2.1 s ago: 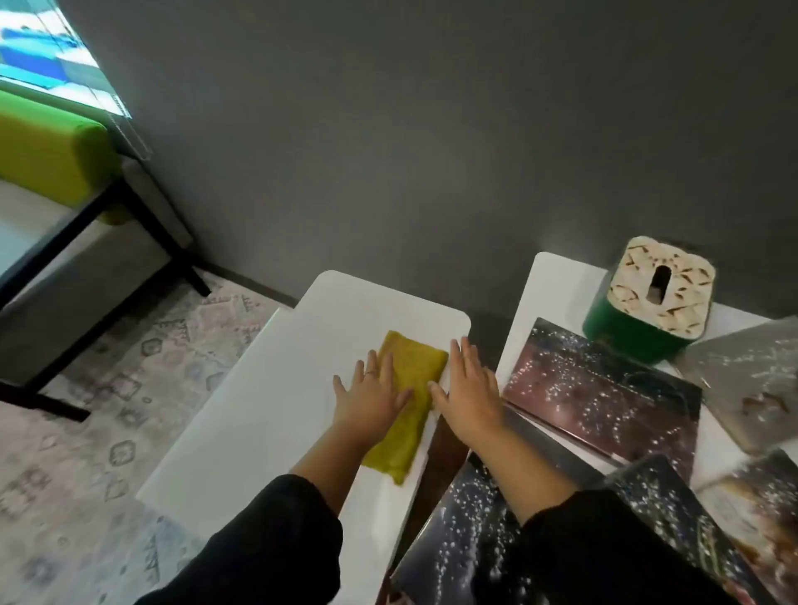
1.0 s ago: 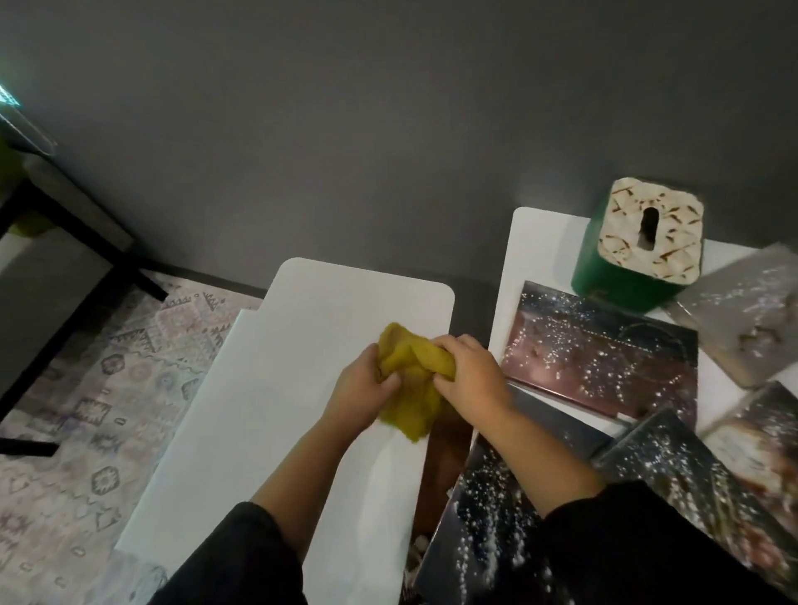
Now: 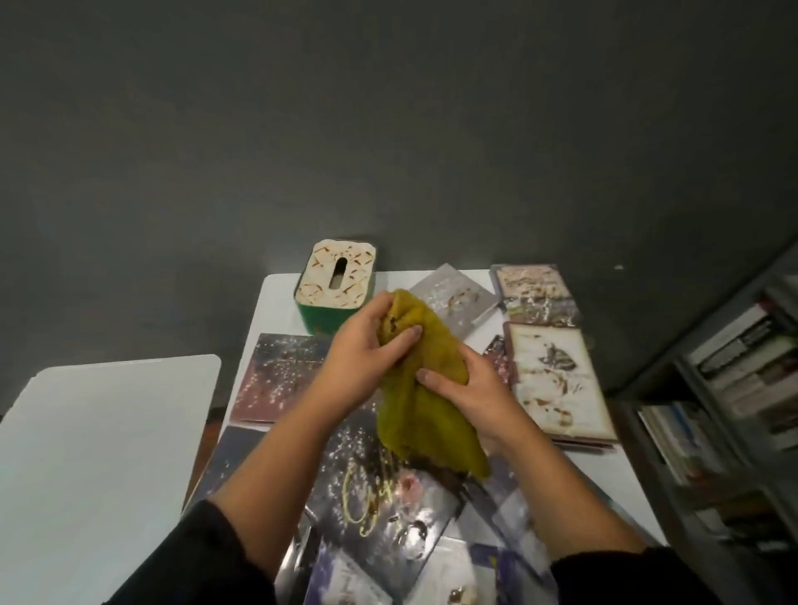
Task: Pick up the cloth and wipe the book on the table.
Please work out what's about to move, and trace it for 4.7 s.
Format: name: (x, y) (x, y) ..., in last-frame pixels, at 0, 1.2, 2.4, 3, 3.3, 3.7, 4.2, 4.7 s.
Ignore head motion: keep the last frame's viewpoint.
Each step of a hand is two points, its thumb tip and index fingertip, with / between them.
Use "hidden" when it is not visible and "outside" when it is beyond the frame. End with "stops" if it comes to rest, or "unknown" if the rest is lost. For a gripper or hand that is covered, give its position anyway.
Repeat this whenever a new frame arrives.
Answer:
yellow-green cloth: (424, 387) (493, 323) (616, 313) (633, 428) (586, 438) (609, 414) (492, 468) (526, 463)
gray hardcover book: (449, 301) (421, 315) (453, 308) (444, 359) (436, 331) (423, 329) (420, 331) (421, 348)
left hand: (421, 324)/(419, 309) (427, 348)/(428, 349) (397, 326)/(407, 325) (335, 332)/(354, 328) (349, 319)/(395, 310) (401, 320)/(443, 316) (390, 318)/(452, 324) (397, 348)/(457, 346)
right hand: (413, 371)/(418, 341) (480, 293)/(485, 289) (633, 281)/(634, 266) (595, 355)/(577, 329) (568, 359)/(568, 336) (613, 346)/(614, 325) (486, 425)/(458, 370) (505, 422)/(483, 365)

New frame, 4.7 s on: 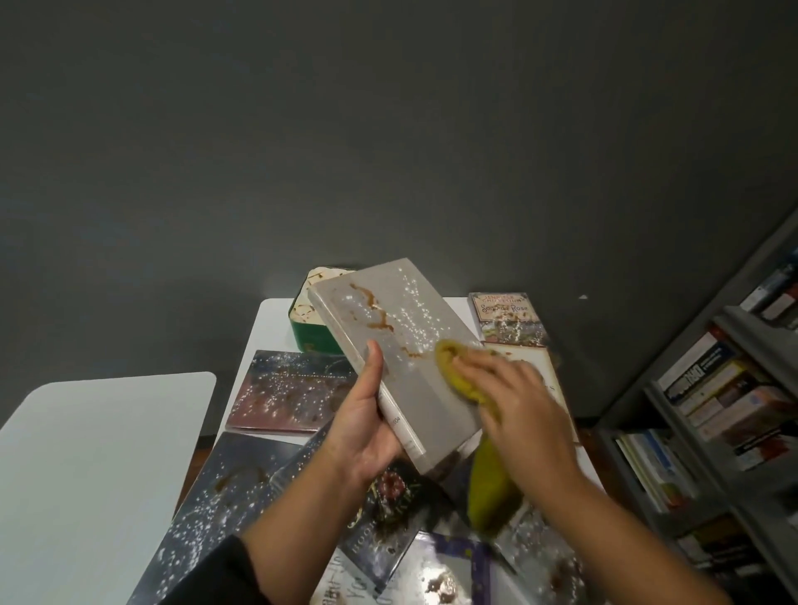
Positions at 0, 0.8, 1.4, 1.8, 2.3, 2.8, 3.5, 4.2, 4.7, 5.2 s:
yellow-green cloth: (484, 437) (423, 445) (449, 452) (399, 428) (434, 438) (434, 436) (497, 443) (506, 439) (510, 443) (501, 442)
gray hardcover book: (401, 359) (414, 371) (405, 373) (410, 368) (399, 384) (421, 389) (444, 414) (457, 422) (464, 430) (473, 451)
left hand: (378, 342)/(428, 345) (381, 354)/(440, 364) (378, 355)/(432, 362) (380, 352)/(431, 368) (419, 430)/(423, 383) (425, 438)/(433, 387) (436, 464)/(451, 410) (439, 474)/(458, 418) (441, 488)/(462, 425) (445, 508)/(471, 452)
right hand: (468, 408)/(450, 360) (406, 464)/(388, 405) (423, 433)/(408, 374) (385, 427)/(385, 392) (411, 411)/(396, 370) (413, 413)/(400, 374) (464, 354)/(459, 322) (479, 355)/(473, 322) (484, 351)/(480, 321) (479, 339)/(477, 317)

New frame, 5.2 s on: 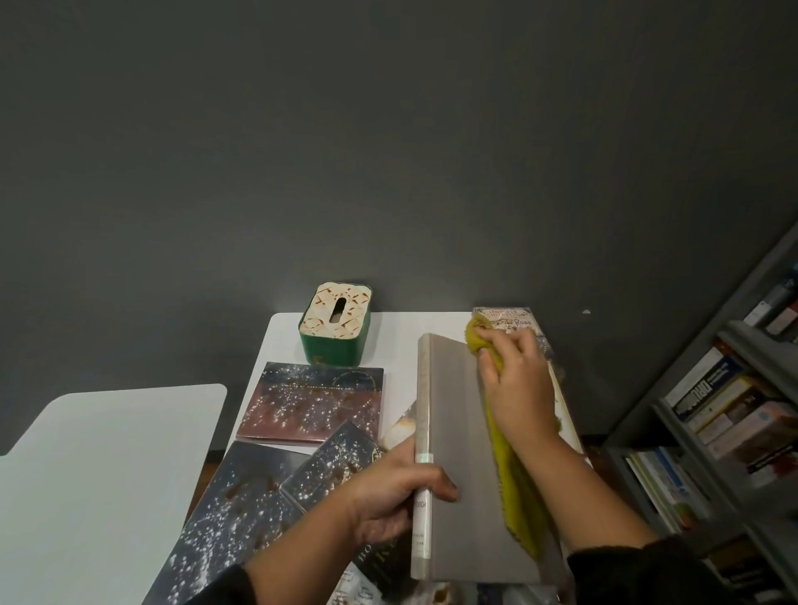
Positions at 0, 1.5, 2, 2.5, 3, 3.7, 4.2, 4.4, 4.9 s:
yellow-green cloth: (505, 449) (447, 466) (408, 452) (385, 441) (379, 449) (487, 460) (538, 419) (474, 395) (493, 390)
gray hardcover book: (476, 455) (455, 444) (421, 416) (407, 396) (395, 391) (437, 359) (438, 396) (437, 384) (437, 393)
left hand: (450, 509)/(475, 456) (425, 498)/(448, 442) (391, 391)/(428, 403) (364, 375)/(400, 391) (350, 371)/(404, 387) (376, 350)/(371, 339) (387, 375)/(419, 384) (367, 360)/(412, 365) (377, 370)/(410, 370)
right hand: (482, 349)/(480, 328) (411, 358)/(399, 336) (390, 427)/(386, 391) (369, 474)/(365, 431) (334, 503)/(348, 440) (480, 384)/(500, 363) (552, 357)/(554, 347) (471, 387)/(474, 350) (490, 358)/(491, 312)

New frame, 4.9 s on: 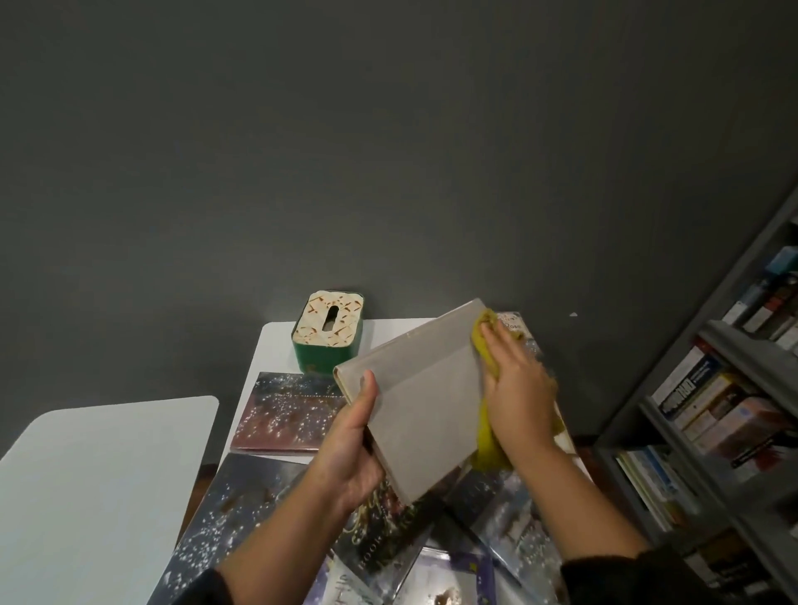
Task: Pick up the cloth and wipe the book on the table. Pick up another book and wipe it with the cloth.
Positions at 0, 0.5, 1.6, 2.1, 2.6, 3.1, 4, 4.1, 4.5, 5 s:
yellow-green cloth: (487, 393) (494, 418) (485, 408) (505, 407) (468, 361) (439, 363) (411, 401) (399, 419) (389, 432) (389, 431)
gray hardcover book: (434, 397) (437, 426) (433, 381) (441, 359) (435, 332) (406, 333) stops
maroon and black book: (294, 412) (294, 412) (294, 412) (294, 412) (294, 412) (294, 412) (294, 412) (294, 412) (313, 400) (306, 393)
green tissue box with cream patterned lid: (328, 331) (328, 331) (328, 331) (328, 331) (334, 320) (321, 323) (304, 329) stops
left hand: (374, 376)/(406, 375) (410, 429)/(414, 400) (376, 418)/(415, 355) (383, 386)/(388, 322) (357, 340)/(320, 303) (343, 343)/(288, 316) (265, 374)/(239, 371) (261, 387)/(240, 393) (255, 400)/(246, 433) (245, 389)/(259, 411)
right hand: (483, 362)/(483, 317) (482, 335)/(472, 320) (486, 338)/(470, 352) (490, 347)/(482, 357) (467, 321)/(478, 317) (439, 326)/(454, 320) (396, 372)/(404, 353) (376, 389)/(384, 371) (362, 406)/(376, 387) (367, 403)/(378, 389)

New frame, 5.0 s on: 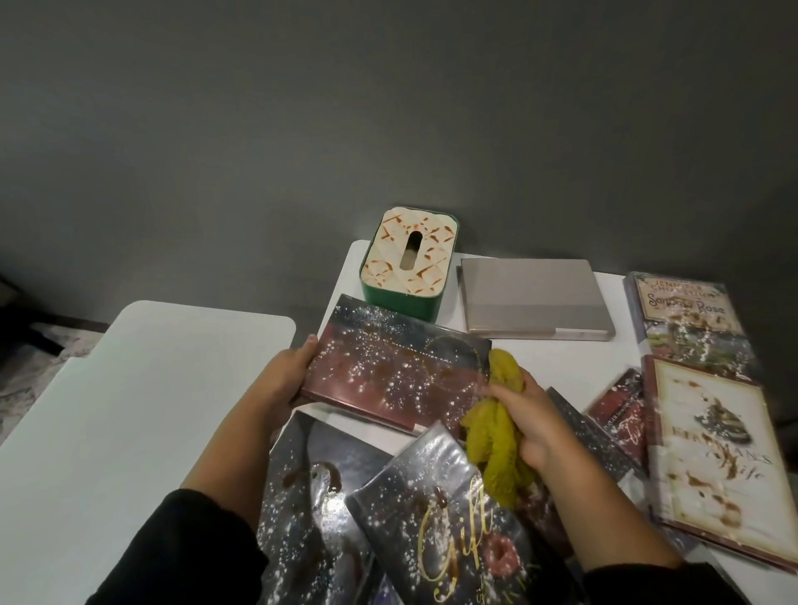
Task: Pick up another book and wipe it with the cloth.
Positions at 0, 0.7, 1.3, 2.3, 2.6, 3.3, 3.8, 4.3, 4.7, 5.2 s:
yellow-green cloth: (496, 430) (526, 416) (539, 490) outside outside outside outside outside outside outside
maroon and black book: (397, 367) (335, 365) (369, 400) (691, 525) outside (668, 467) (634, 441) (644, 427) (635, 438) (627, 452)
left hand: (320, 335)/(335, 363) (239, 361)/(259, 354) (229, 373)/(261, 375) (407, 384)/(534, 398) unknown
right hand: (473, 388)/(488, 366) (526, 373)/(550, 335) (561, 408)/(558, 385) outside outside outside outside/(788, 574) outside outside outside

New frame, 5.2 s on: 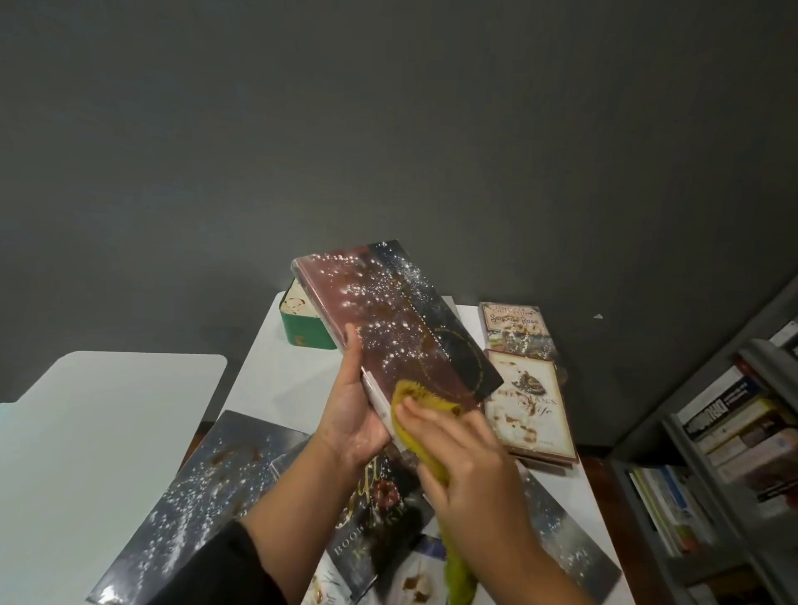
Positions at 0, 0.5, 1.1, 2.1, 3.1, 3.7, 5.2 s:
yellow-green cloth: (430, 462) (426, 445) (453, 441) (453, 446) (443, 453) (469, 449) (469, 451)
maroon and black book: (395, 334) (392, 333) (410, 334) (411, 345) (422, 352) (423, 368) (445, 370)
left hand: (357, 325)/(423, 331) (375, 321)/(428, 331) (377, 319)/(443, 331) (381, 328)/(440, 345) (391, 330)/(450, 348) (392, 350)/(458, 368) (451, 406)/(459, 383)
right hand: (416, 470)/(395, 407) (407, 475)/(393, 404) (431, 424)/(419, 368) (430, 424)/(415, 365) (414, 440)/(408, 371) (446, 382)/(442, 340) (446, 410)/(436, 364)

